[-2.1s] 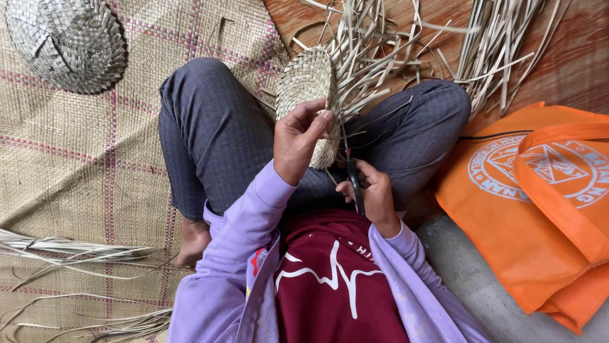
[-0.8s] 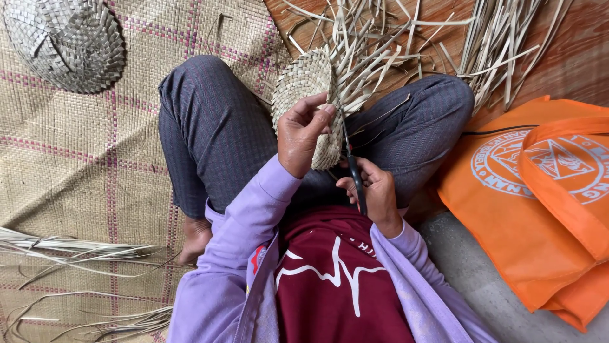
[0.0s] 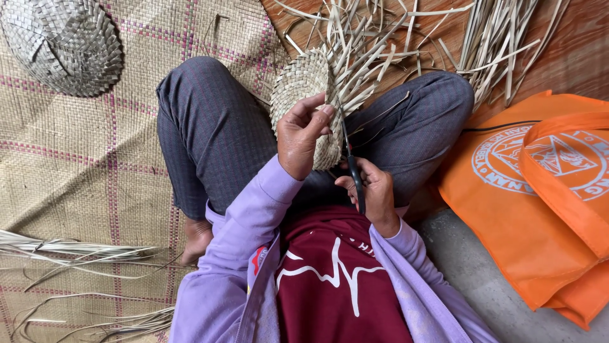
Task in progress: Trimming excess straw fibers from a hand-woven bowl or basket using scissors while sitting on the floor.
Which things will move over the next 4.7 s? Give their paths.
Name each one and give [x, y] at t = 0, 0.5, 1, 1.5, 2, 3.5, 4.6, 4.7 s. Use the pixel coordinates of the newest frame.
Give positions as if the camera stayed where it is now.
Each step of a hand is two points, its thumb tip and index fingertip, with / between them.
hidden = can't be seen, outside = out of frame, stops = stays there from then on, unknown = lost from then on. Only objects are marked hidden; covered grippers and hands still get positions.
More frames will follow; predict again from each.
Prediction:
left hand: [330, 108]/[324, 95] [331, 108]/[324, 95] [329, 109]/[323, 97] [331, 108]/[326, 95] [331, 107]/[325, 95] [338, 119]/[335, 107] [338, 119]/[336, 116] [338, 119]/[337, 117]

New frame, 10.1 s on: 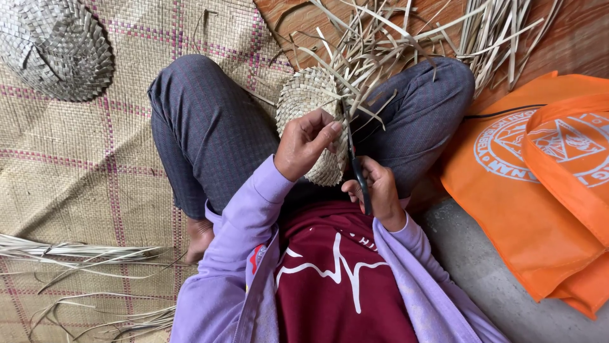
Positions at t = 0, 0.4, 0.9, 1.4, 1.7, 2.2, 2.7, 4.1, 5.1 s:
left hand: [338, 124]/[336, 136] [338, 124]/[337, 135] [329, 116]/[328, 126] [335, 120]/[333, 133] [335, 120]/[332, 133] [333, 123]/[324, 106] [333, 123]/[328, 109] [337, 124]/[332, 116] [326, 120]/[326, 89]
right hand: [340, 182]/[349, 175] [341, 181]/[349, 175] [337, 182]/[345, 177] [338, 182]/[348, 177] [338, 182]/[349, 179] [338, 189]/[349, 172] [337, 184]/[351, 162] [344, 181]/[351, 169] [343, 184]/[347, 168]

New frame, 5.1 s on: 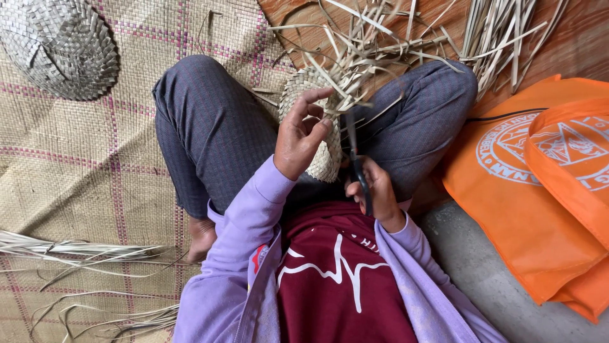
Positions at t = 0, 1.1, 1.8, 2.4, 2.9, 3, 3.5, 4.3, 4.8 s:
small woven straw bowl with loose fiber ends: [313, 121] [314, 122] [318, 121] [314, 124] [313, 118] [317, 106] stops
black-handled scissors: [356, 162] [354, 160] [356, 160] [353, 164] [355, 162] [354, 163] [379, 146] [377, 122] [379, 136]
left hand: [328, 120]/[328, 90] [333, 124]/[334, 122] [338, 128]/[339, 125] [340, 123]/[334, 120] [329, 122]/[330, 119] [331, 125]/[332, 121] [327, 123]/[329, 121] [333, 127]/[333, 134] [325, 113]/[329, 124]
right hand: [343, 184]/[348, 169] [337, 182]/[347, 167] [340, 178]/[349, 165] [336, 181]/[345, 174] [338, 185]/[349, 169] [333, 188]/[345, 161] [364, 158]/[363, 147] [341, 133]/[358, 111] [368, 144]/[356, 131]

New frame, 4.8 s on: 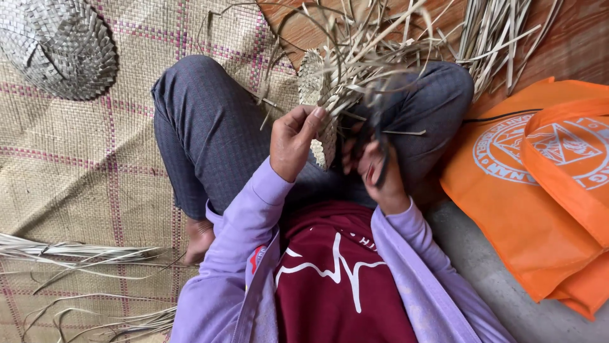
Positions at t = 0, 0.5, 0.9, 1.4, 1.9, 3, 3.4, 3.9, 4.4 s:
black-handled scissors: [379, 133] [343, 163] [347, 165] [351, 163] [351, 162] [351, 161] [369, 154] [355, 159] [381, 148]
left hand: [324, 110]/[328, 121] [321, 113]/[326, 124] [320, 110]/[323, 122] [321, 110]/[325, 122] [324, 110]/[327, 122] [327, 112]/[330, 120] [332, 114]/[333, 121] [326, 112]/[325, 108] [323, 115]/[321, 91]
right hand: [367, 141]/[355, 128] [324, 186]/[344, 152] [331, 190]/[339, 164] [336, 183]/[343, 166] [337, 181]/[344, 168] [336, 184]/[343, 162] [367, 174]/[354, 160] [342, 179]/[348, 161] [355, 161]/[367, 146]

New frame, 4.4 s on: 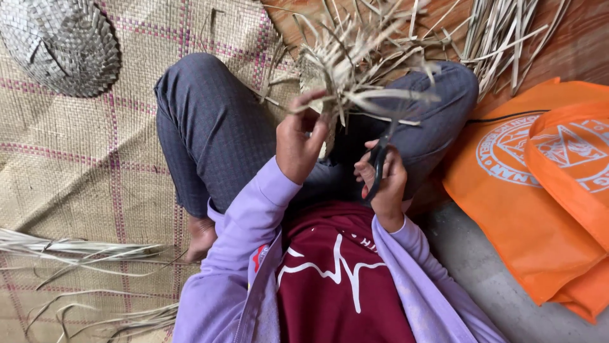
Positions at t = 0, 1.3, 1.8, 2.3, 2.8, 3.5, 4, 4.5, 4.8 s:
small woven straw bowl with loose fiber ends: [319, 101] [327, 92] [319, 97] [316, 93] [333, 102] [320, 100] stops
black-handled scissors: [383, 149] [361, 115] [347, 159] [344, 166] [398, 112] [346, 157] [345, 157] [343, 163] [342, 162]
left hand: [325, 114]/[325, 90] [345, 127]/[345, 109] [313, 109]/[308, 92] [320, 111]/[315, 93] [344, 131]/[342, 112] [318, 115]/[312, 94] [319, 115]/[314, 94] [314, 109]/[306, 89] [316, 115]/[309, 95]
right hand: [356, 161]/[369, 146] [341, 117]/[364, 97] [331, 189]/[345, 155] [325, 193]/[345, 160] [368, 103]/[405, 86] [328, 189]/[347, 153] stops

